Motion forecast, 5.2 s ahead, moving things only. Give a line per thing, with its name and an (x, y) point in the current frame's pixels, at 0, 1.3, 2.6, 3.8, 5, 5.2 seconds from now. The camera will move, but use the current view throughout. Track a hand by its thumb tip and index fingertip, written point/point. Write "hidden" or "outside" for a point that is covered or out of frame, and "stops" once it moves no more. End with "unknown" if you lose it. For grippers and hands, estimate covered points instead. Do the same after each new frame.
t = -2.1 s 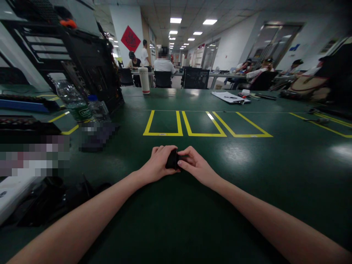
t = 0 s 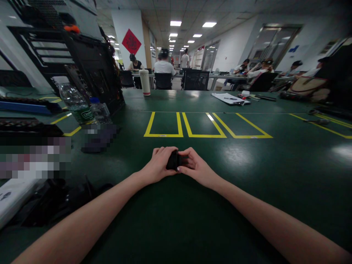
right hand: (180, 168)/(179, 157) (180, 163)/(179, 157) (181, 164)/(178, 155) (185, 159)/(185, 154) (180, 167)/(179, 157) (179, 166)/(180, 157)

